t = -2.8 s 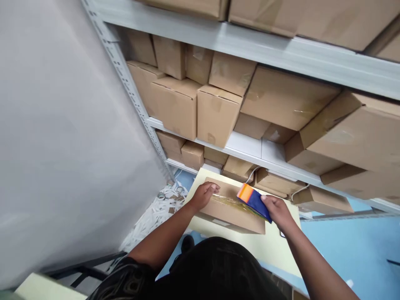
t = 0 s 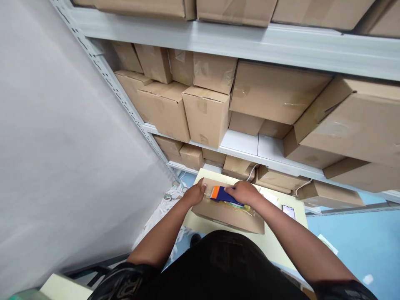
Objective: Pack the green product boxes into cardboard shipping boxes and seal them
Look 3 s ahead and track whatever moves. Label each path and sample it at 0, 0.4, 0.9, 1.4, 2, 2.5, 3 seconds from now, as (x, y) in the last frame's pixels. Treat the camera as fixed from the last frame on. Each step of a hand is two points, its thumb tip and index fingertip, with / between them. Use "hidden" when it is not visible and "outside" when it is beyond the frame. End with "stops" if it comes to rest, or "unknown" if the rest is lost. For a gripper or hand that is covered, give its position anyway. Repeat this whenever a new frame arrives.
brown cardboard shipping box: (227, 208) (230, 205) (232, 206) (230, 204) (236, 225) (230, 217) (230, 218)
orange and blue tape dispenser: (227, 197) (280, 211) (281, 221) (270, 226) stops
left hand: (206, 183)/(206, 178) (208, 183)/(208, 178) (209, 183)/(209, 179) (208, 183)/(207, 180) (205, 208)/(201, 197) (200, 232)/(198, 217) (194, 250)/(198, 243)
right hand: (225, 189)/(235, 195) (280, 201)/(292, 213) (279, 210)/(288, 220) (276, 228)/(276, 234) (269, 230)/(262, 218) (252, 251)/(251, 231) (266, 232)/(267, 230)

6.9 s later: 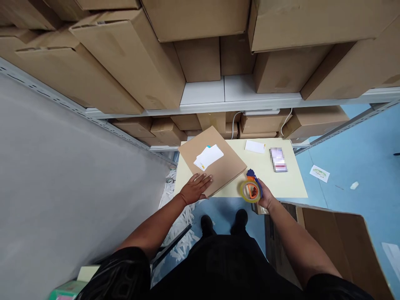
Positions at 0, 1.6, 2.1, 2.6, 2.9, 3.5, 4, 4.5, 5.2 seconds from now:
brown cardboard shipping box: (212, 160) (210, 164) (215, 163) (220, 164) (217, 158) (215, 159) (214, 159) (215, 162) (209, 163)
orange and blue tape dispenser: (251, 187) (247, 167) (248, 220) (238, 217) (242, 208) (238, 201) (235, 215) (269, 194) (235, 122)
left hand: (207, 197)/(214, 182) (213, 206)/(216, 181) (229, 200)/(225, 177) (220, 201)/(225, 180) (217, 187)/(218, 173) unknown
right hand: (256, 181)/(249, 186) (253, 161)/(246, 165) (253, 209)/(245, 212) (242, 205)/(236, 210) (247, 197)/(241, 202) (235, 188)/(234, 195) (233, 203)/(237, 212) (274, 183)/(267, 190) (233, 115)/(242, 128)

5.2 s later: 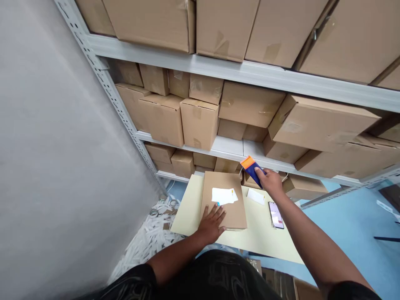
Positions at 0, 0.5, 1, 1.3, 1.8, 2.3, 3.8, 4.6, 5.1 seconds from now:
brown cardboard shipping box: (224, 200) (224, 201) (223, 202) (222, 206) (227, 216) (229, 199) (223, 201) stops
orange and blue tape dispenser: (252, 172) (237, 146) stops
left hand: (225, 229)/(227, 213) (224, 228)/(226, 212) (222, 182)/(221, 177) (218, 180)/(212, 178) (209, 191)/(206, 199) (204, 196)/(202, 192) (262, 188)/(262, 187) (265, 196)/(266, 196) (267, 198)/(268, 197)
right hand: (256, 168)/(259, 178) (234, 145)/(243, 147) (247, 220)/(246, 230) (252, 219)/(244, 225) (257, 199)/(252, 205) (269, 211)/(261, 211) (261, 202)/(261, 192) (264, 202)/(260, 200) (266, 199)/(262, 199)

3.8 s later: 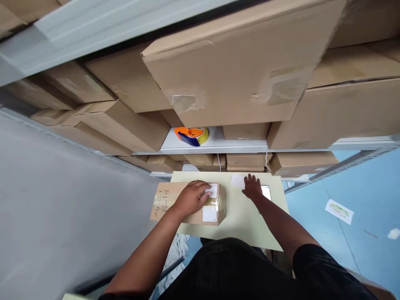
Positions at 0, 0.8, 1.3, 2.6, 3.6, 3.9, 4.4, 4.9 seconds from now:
white shipping label: (239, 180) (239, 180) (240, 182) hidden hidden (221, 163) (184, 194) (137, 220)
left hand: (209, 193)/(212, 189) (213, 202)/(217, 200) (216, 204)/(220, 201) (232, 179)/(231, 175) (224, 171)/(223, 169) (215, 162)/(212, 166) (167, 219)/(178, 215) (113, 246)/(124, 241)
right hand: (244, 190)/(245, 178) (247, 191)/(244, 188) (249, 187)/(247, 186) (234, 190)/(228, 188) (233, 188)/(233, 177) (235, 183)/(236, 177) (175, 207)/(181, 207) (125, 235)/(136, 233)

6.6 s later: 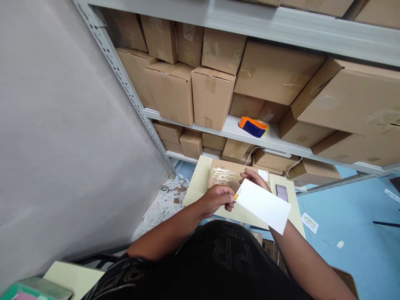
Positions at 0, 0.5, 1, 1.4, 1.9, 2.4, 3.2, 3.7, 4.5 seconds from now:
white shipping label: (262, 205) (258, 185) (259, 186) (259, 186) (248, 183) (222, 177) (207, 180) (222, 190) (238, 188)
left hand: (235, 200)/(234, 201) (237, 192)/(236, 195) (239, 194)/(237, 195) (239, 193)/(237, 194) (236, 189)/(235, 191) (227, 186)/(227, 188) (165, 200)/(167, 204) (157, 199)/(156, 198) (229, 180)/(224, 188)
right hand: (252, 194)/(245, 178) (242, 184)/(240, 191) (243, 186)/(241, 193) (244, 186)/(242, 191) (244, 184)/(239, 188) (225, 188)/(223, 186) (223, 175)/(222, 179) (232, 184)/(232, 189) (249, 185)/(248, 183)

